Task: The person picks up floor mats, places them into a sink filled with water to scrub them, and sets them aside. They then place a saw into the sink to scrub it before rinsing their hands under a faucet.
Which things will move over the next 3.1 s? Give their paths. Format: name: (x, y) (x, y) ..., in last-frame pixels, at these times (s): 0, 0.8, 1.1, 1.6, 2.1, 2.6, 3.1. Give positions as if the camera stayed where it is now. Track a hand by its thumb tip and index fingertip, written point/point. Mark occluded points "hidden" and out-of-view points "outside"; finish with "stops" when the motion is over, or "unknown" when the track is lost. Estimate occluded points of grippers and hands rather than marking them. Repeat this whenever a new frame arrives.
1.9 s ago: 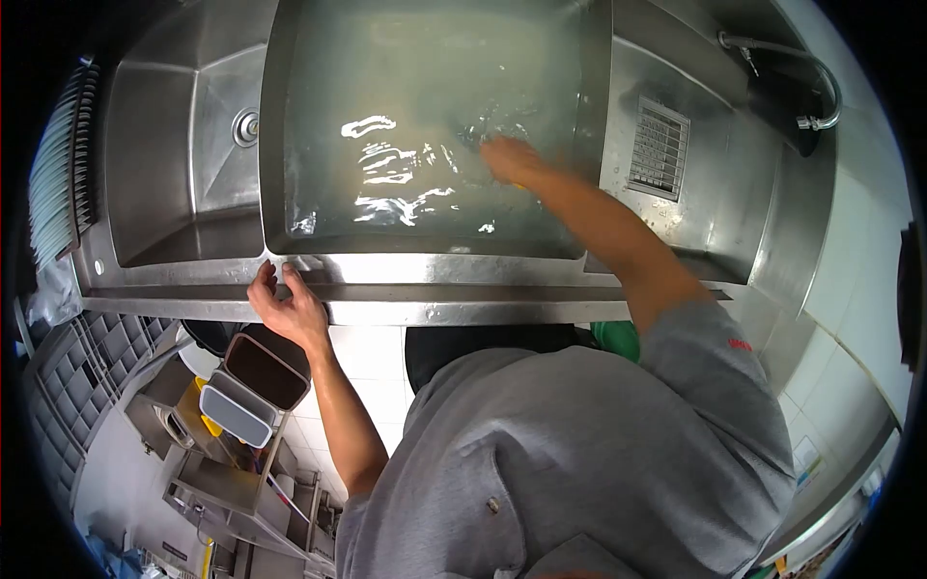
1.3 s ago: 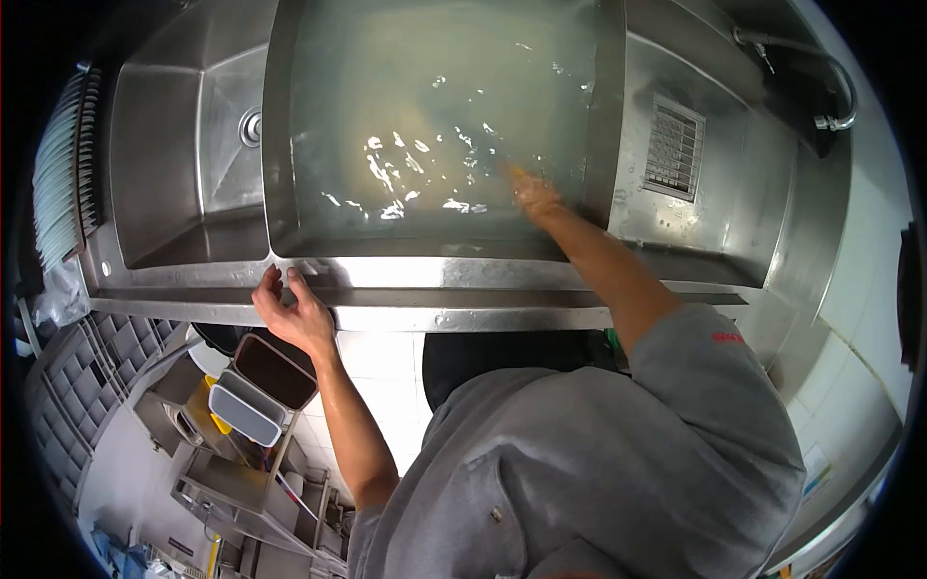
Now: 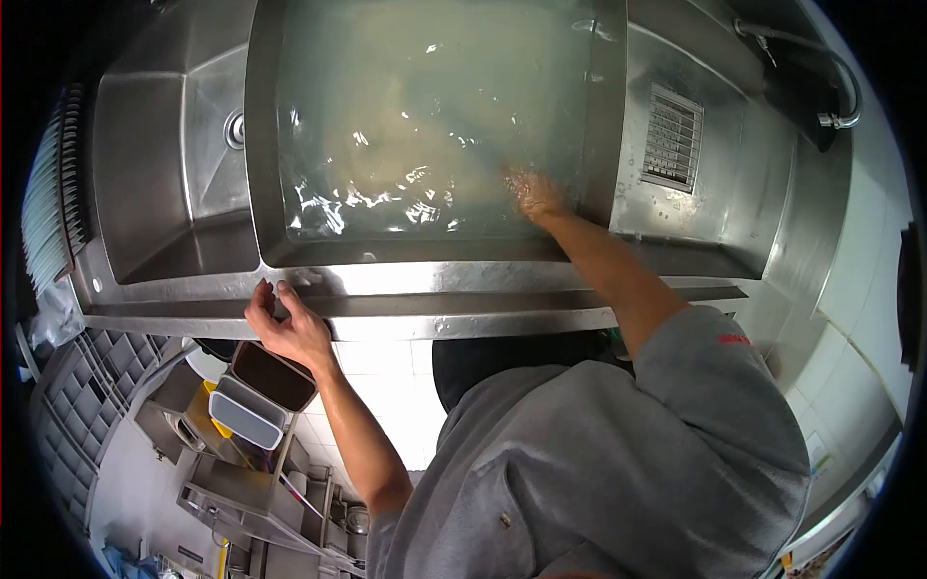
saw with yellow-orange handle: (488, 156) (486, 138) (465, 118) (506, 150) (475, 148) (473, 130) (496, 161)
right hand: (514, 187)/(510, 167) (513, 149)/(516, 147) (498, 126)/(502, 125) (520, 181)/(521, 169) (515, 174)/(508, 158) (506, 148)/(501, 143) (503, 172)/(503, 164)

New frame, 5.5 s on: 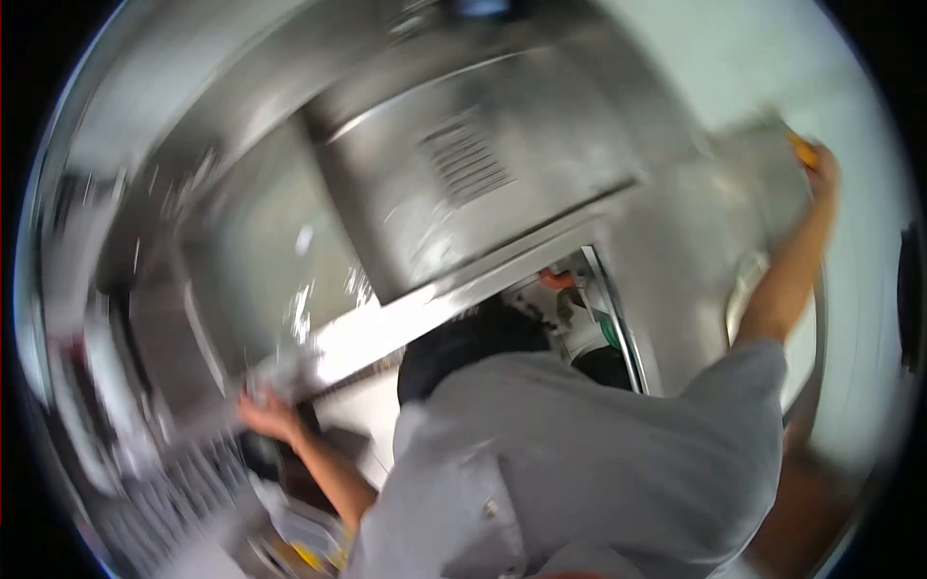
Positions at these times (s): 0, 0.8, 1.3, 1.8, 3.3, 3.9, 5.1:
saw with yellow-orange handle: (794, 140) (765, 118) (767, 115) (767, 115) (767, 115) (767, 115) hidden
left hand: (260, 384)/(245, 386) (320, 450)/(315, 455) (343, 452)/(346, 457) (355, 482)/(358, 487) (313, 403)/(318, 405) (237, 451)/(240, 454) (407, 74)/(408, 72)
right hand: (802, 141)/(801, 141) (797, 113)/(776, 109) (309, 213)/(297, 204) (336, 204)/(339, 202) (512, 306)/(512, 297) (426, 77)/(427, 55) (404, 72)/(394, 74)

